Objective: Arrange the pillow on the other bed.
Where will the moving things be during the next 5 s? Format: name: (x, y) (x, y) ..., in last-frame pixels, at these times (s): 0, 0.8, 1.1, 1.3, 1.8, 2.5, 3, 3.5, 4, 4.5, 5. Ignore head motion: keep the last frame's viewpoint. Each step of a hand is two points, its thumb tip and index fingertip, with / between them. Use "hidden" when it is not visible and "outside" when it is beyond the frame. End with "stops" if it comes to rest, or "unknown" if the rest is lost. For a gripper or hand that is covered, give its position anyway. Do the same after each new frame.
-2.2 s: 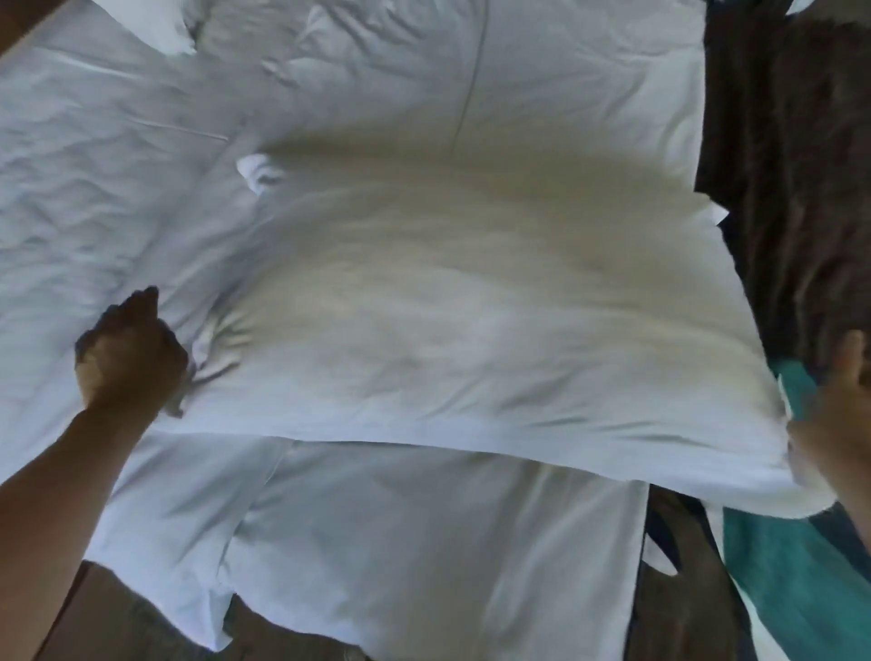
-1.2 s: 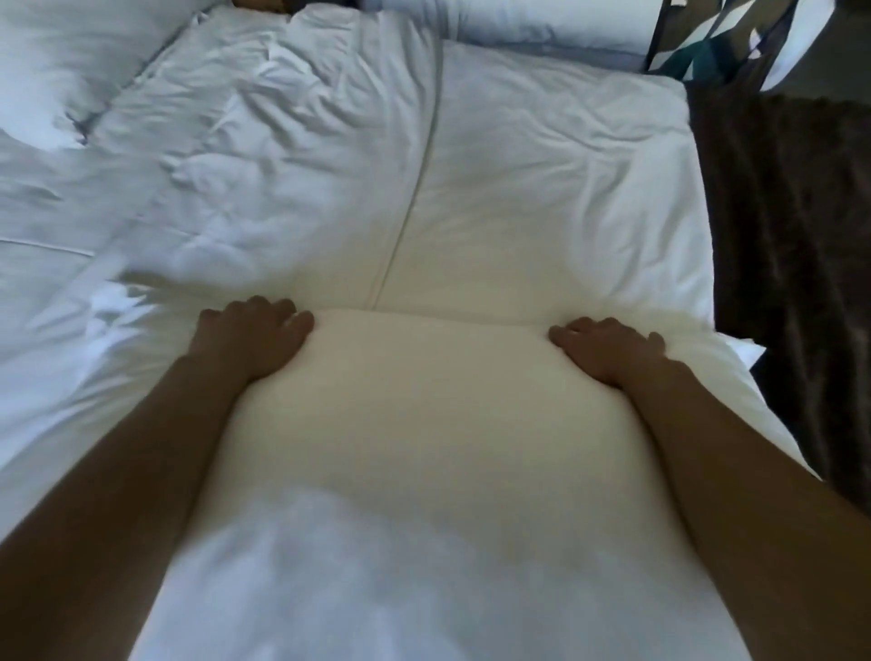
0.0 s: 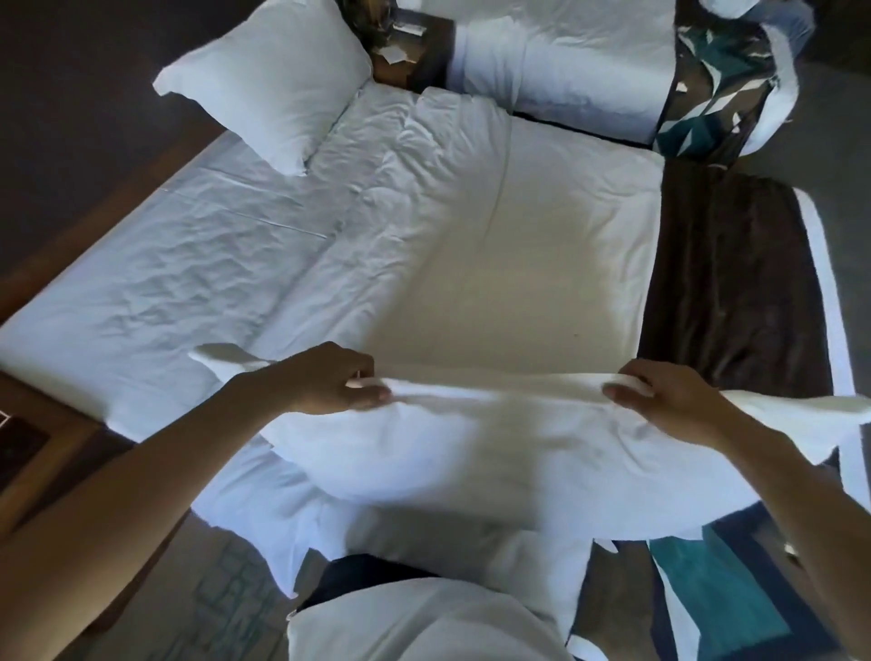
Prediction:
white pillow: (504, 450) (479, 455) (501, 451) (526, 460) (529, 459) (488, 444) (380, 432) (267, 375) (159, 277) (84, 219) (78, 215)
left hand: (393, 391)/(353, 391) (369, 392)/(334, 397) (404, 369)/(387, 355) (591, 443)/(560, 397) (327, 391)/(303, 361) (311, 371)/(315, 345) (138, 369)/(152, 330) (19, 313)/(36, 284) outside outside outside
right hand: (601, 388)/(619, 399) (511, 425)/(523, 380) (710, 414)/(704, 391) (703, 403)/(693, 384) (688, 393)/(692, 365) (644, 388)/(661, 376) (542, 362)/(577, 332) (384, 263)/(420, 249) (262, 138)/(287, 137) (146, 67)/(182, 85) (62, 125)/(78, 122)

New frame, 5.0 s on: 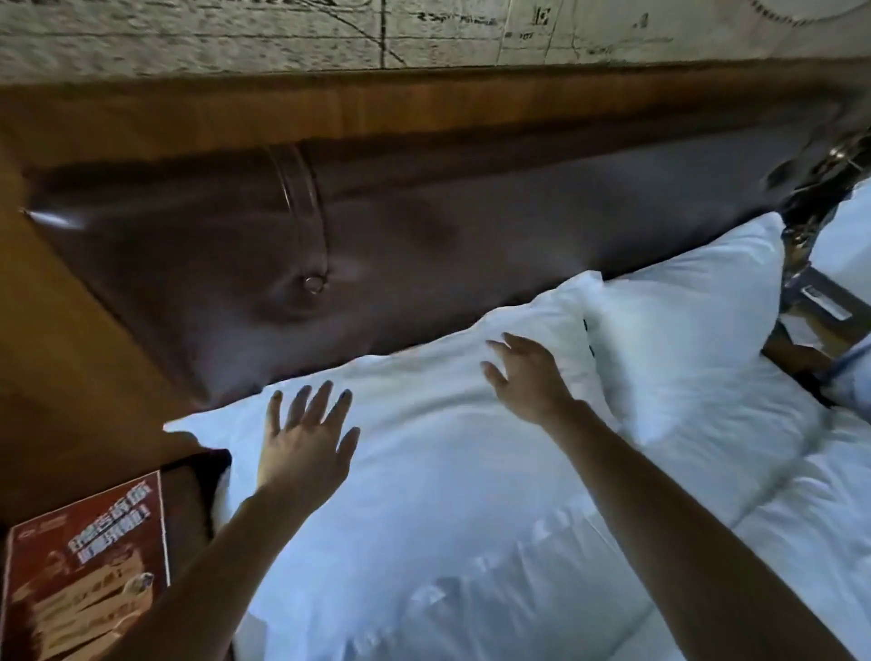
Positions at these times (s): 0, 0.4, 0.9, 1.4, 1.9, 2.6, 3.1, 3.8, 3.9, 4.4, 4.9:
white pillow: (422, 470) (426, 462) (436, 464) (456, 459) (445, 460) (435, 452) (428, 449) (431, 545) stops
left hand: (350, 428)/(337, 401) (353, 413)/(334, 408) (366, 445)/(360, 443) (346, 455)/(331, 448) (264, 422)/(246, 446) (351, 406)/(334, 374) (348, 428)/(319, 388) outside outside outside unknown
right hand: (487, 367)/(496, 354) (403, 376)/(411, 367) (431, 379)/(435, 366) (521, 326)/(539, 331) (535, 316)/(552, 338) (447, 337)/(454, 336) (523, 361)/(547, 332) outside outside outside unknown

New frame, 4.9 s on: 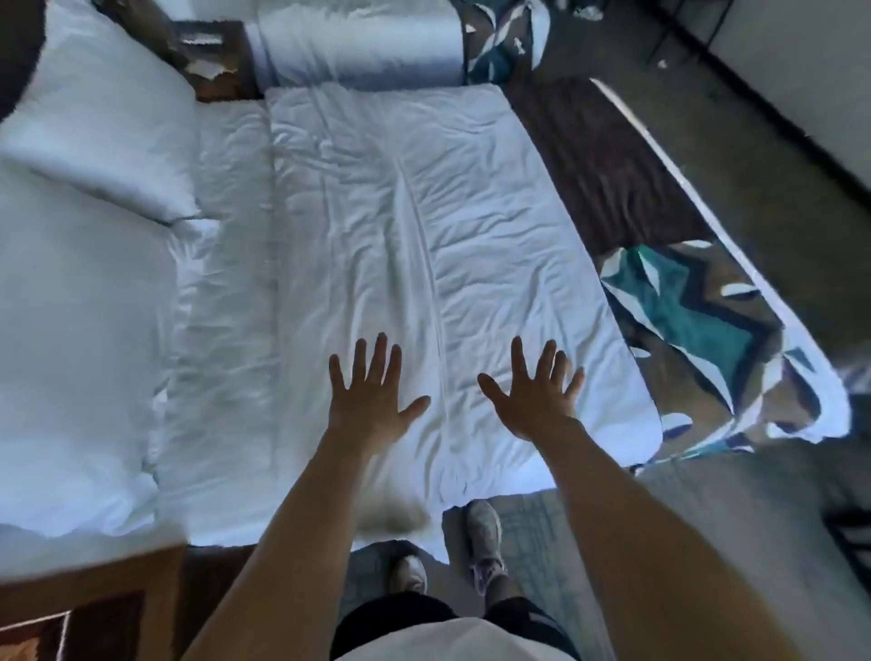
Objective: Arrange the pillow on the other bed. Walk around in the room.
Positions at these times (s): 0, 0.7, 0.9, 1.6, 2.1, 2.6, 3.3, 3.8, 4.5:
left hand: (425, 393)/(395, 343) (799, 464)/(751, 406) outside/(843, 417) outside outside outside outside outside (867, 91)/(827, 82)
right hand: (484, 376)/(521, 338) (847, 498)/outside outside outside outside outside outside outside outside

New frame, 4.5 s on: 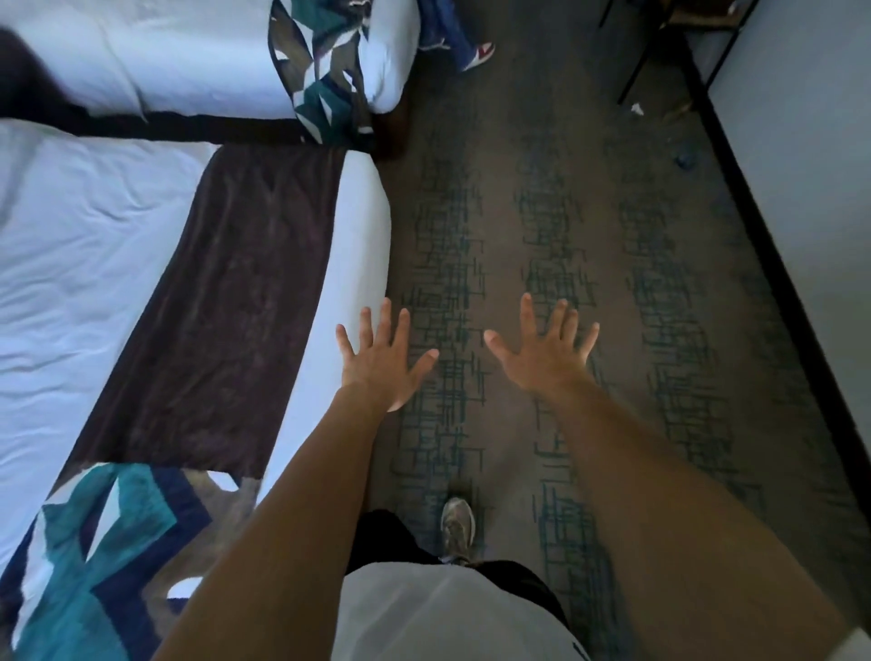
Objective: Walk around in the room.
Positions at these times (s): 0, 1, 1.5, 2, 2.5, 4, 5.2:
left hand: (436, 350)/(404, 305) (403, 144)/(382, 125) (408, 81)/(386, 72) (400, 34)/(374, 33) (352, 9)/(328, 11) outside outside
right hand: (490, 328)/(531, 293) (444, 125)/(477, 108) (450, 64)/(477, 53) (437, 9)/(453, 1) outside outside outside

